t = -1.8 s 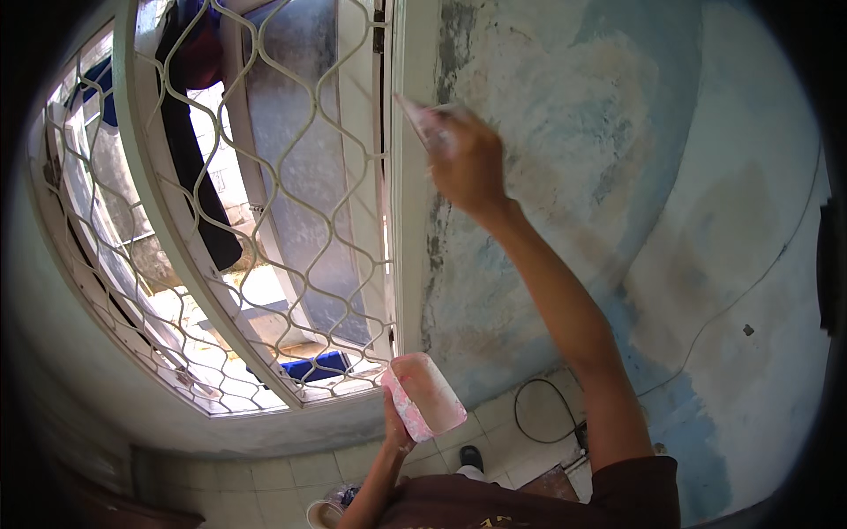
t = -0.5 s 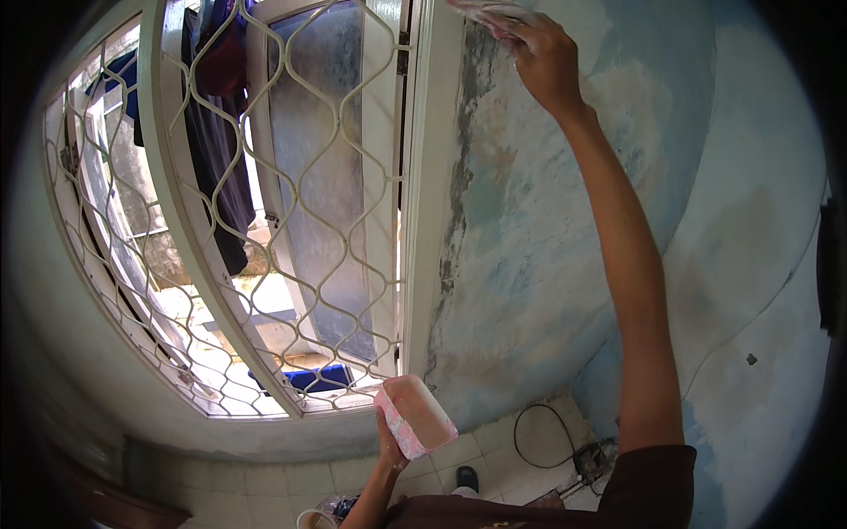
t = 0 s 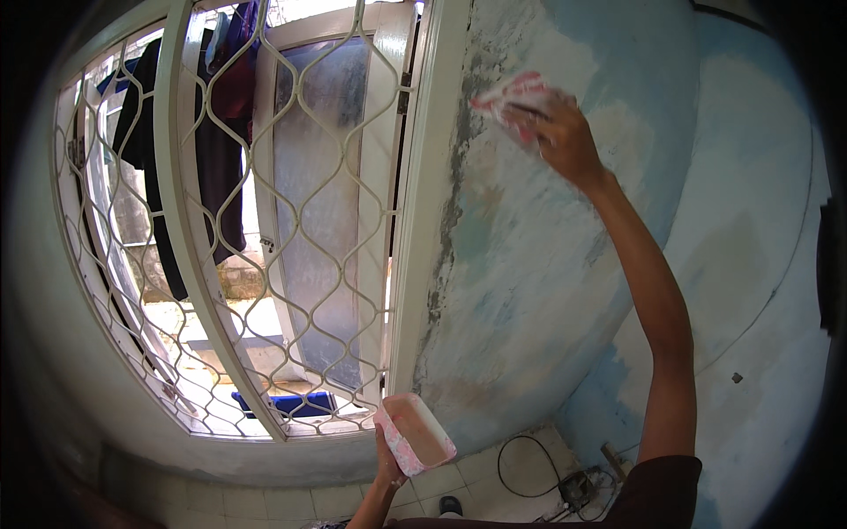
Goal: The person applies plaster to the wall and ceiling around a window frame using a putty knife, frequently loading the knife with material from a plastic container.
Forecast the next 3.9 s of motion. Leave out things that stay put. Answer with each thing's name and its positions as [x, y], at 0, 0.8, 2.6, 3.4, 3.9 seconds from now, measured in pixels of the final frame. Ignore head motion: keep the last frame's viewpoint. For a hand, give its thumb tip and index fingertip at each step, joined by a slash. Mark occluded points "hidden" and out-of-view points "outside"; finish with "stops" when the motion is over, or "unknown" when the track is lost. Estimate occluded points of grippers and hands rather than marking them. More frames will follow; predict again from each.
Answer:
red plastic putty knife: [516, 106] [473, 386] [488, 435] [492, 386] [495, 183]
pink rectangular plaster container: [416, 432] [416, 431] [444, 439] stops
left hand: [375, 425]/[405, 413] [375, 420]/[403, 405] [408, 427]/[437, 416] [398, 431]/[427, 419] [398, 435]/[427, 422]
right hand: [531, 125]/[507, 114] [485, 380]/[492, 365] [495, 420]/[495, 402] [509, 384]/[511, 370] [486, 214]/[478, 190]

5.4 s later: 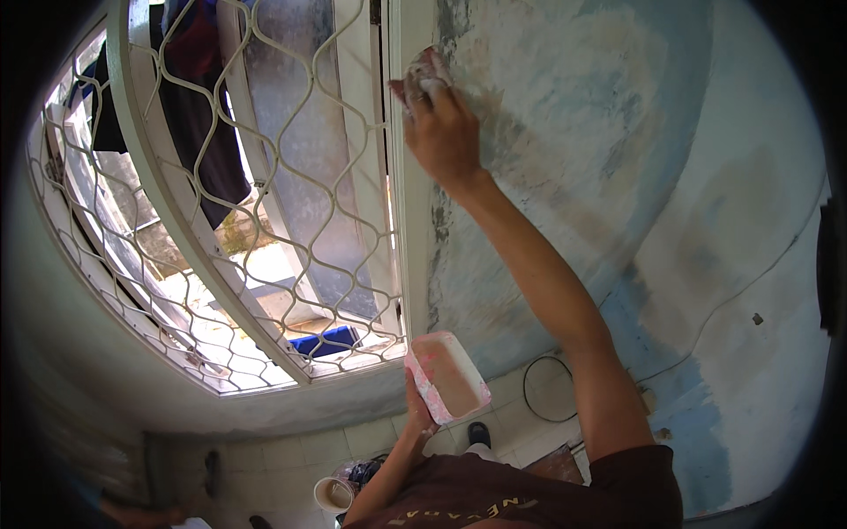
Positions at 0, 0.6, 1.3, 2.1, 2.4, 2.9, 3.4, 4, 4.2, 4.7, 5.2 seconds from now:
red plastic putty knife: [422, 77] [413, 103] [465, 107] [492, 152] [422, 108] [417, 150] [463, 46] [474, 91] [465, 101] [461, 102] [486, 139]
right hand: [419, 107]/[414, 78] [416, 125]/[404, 98] [454, 131]/[447, 102] [491, 151]/[475, 130] [424, 142]/[417, 107] [419, 182]/[409, 148] [489, 83]/[459, 54] [500, 122]/[465, 107] [497, 127]/[460, 122] [487, 143]/[457, 123] [482, 168]/[480, 133]

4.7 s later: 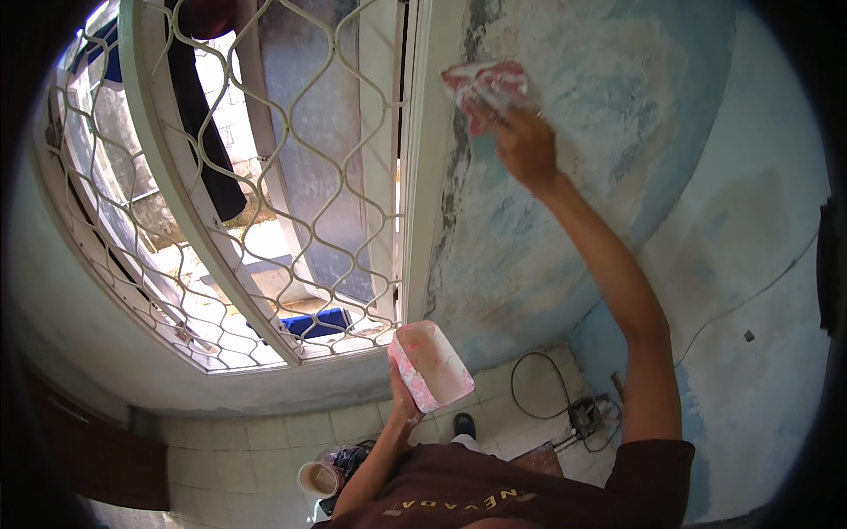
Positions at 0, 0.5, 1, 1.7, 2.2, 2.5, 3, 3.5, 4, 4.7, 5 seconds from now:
red plastic putty knife: [484, 90] [508, 130] [472, 121] [451, 376] [456, 391] [473, 381] [476, 356] [493, 283] [489, 132] [475, 120] [468, 174]
pink rectangular plaster container: [431, 366] [431, 369] [431, 372] [412, 370] [427, 377] [424, 373] [436, 370] [435, 367] stops
right hand: [507, 134]/[479, 110] [500, 158]/[502, 123] [448, 147]/[454, 108] [455, 363]/[458, 341] [457, 382]/[457, 362] [481, 367]/[479, 352] [492, 355]/[492, 347] [514, 273]/[516, 267] [508, 116]/[508, 121] [473, 155]/[465, 122] [466, 199]/[456, 171]

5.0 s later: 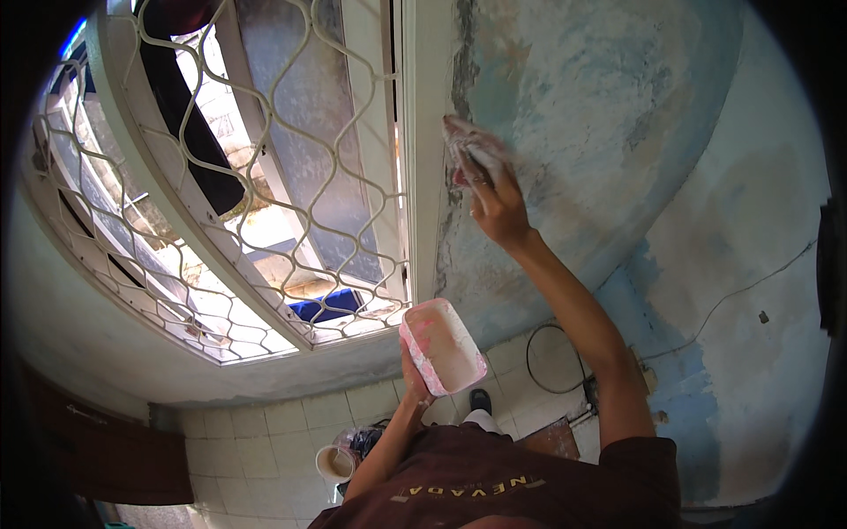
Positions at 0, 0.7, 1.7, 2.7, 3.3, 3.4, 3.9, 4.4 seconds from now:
red plastic putty knife: [472, 148] [493, 186] [480, 350] [481, 352] [473, 346] [476, 344] [473, 348] [476, 356]
right hand: [472, 175]/[458, 145] [501, 198]/[495, 182] [494, 346]/[499, 343] [495, 349]/[498, 344] [484, 334]/[487, 314] [480, 333]/[485, 310] [483, 335]/[482, 317] [487, 343]/[494, 324]

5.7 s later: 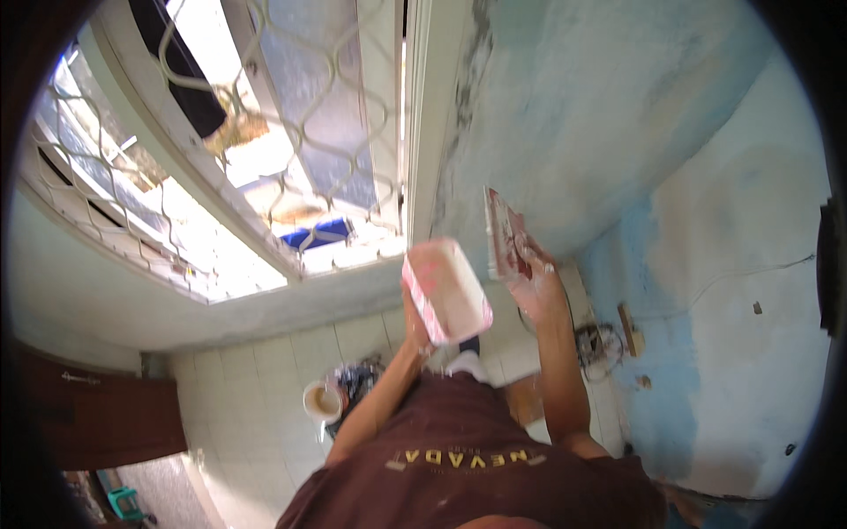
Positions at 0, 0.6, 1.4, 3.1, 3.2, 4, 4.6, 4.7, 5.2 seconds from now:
red plastic putty knife: [507, 238] outside outside outside outside outside hidden hidden hidden
pink rectangular plaster container: [447, 291] [445, 288] [441, 291] [428, 288] [426, 287] [427, 279] [430, 285] stops
left hand: [404, 280]/[436, 263] [399, 275]/[434, 256] [395, 277]/[433, 259] [380, 277]/[416, 256] [379, 278]/[414, 257] [381, 274]/[410, 251] [386, 277]/[418, 254] [377, 284]/[408, 260] [381, 283]/[412, 261]
right hand: [524, 241]/[512, 225] outside [545, 9]/outside outside outside outside unknown

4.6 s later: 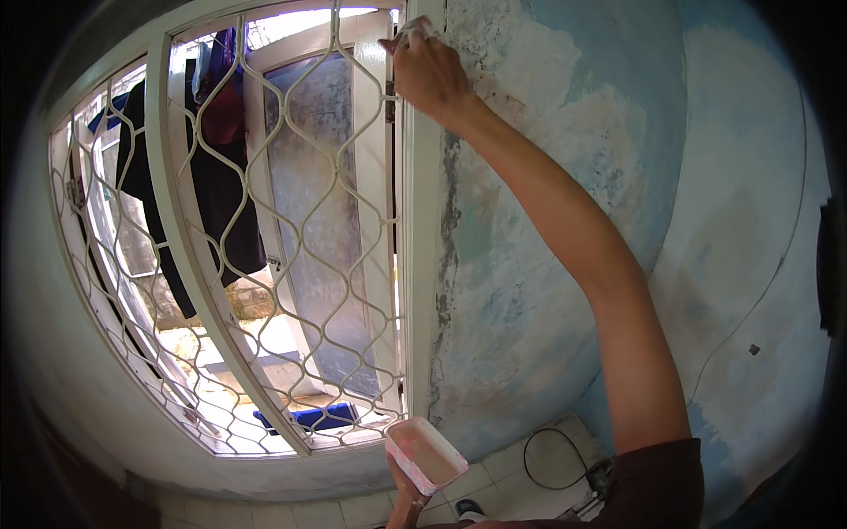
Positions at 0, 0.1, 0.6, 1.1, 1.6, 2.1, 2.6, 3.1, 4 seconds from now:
red plastic putty knife: [412, 34] [394, 41] [487, 38] [458, 75] [469, 285] [451, 196] [495, 67] [392, 259] [407, 174]
pink rectangular plaster container: [425, 454] [418, 457] [422, 456] [418, 459] [421, 462] [424, 460] [439, 454] [431, 462] [440, 474]
left hand: [386, 449]/[412, 431] [379, 455]/[405, 436] [382, 455]/[408, 437] [377, 457]/[402, 439] [380, 459]/[407, 443] [385, 461]/[412, 443] [399, 451]/[429, 432] [392, 462]/[418, 442] [400, 477]/[425, 456]
right hand: [399, 61]/[406, 37] [398, 65]/[399, 46] [510, 36]/[530, 42] [472, 103]/[459, 83] [480, 293]/[464, 284] [464, 224]/[443, 204] [495, 86]/[493, 68] [406, 276]/[391, 255] [418, 199]/[416, 180]

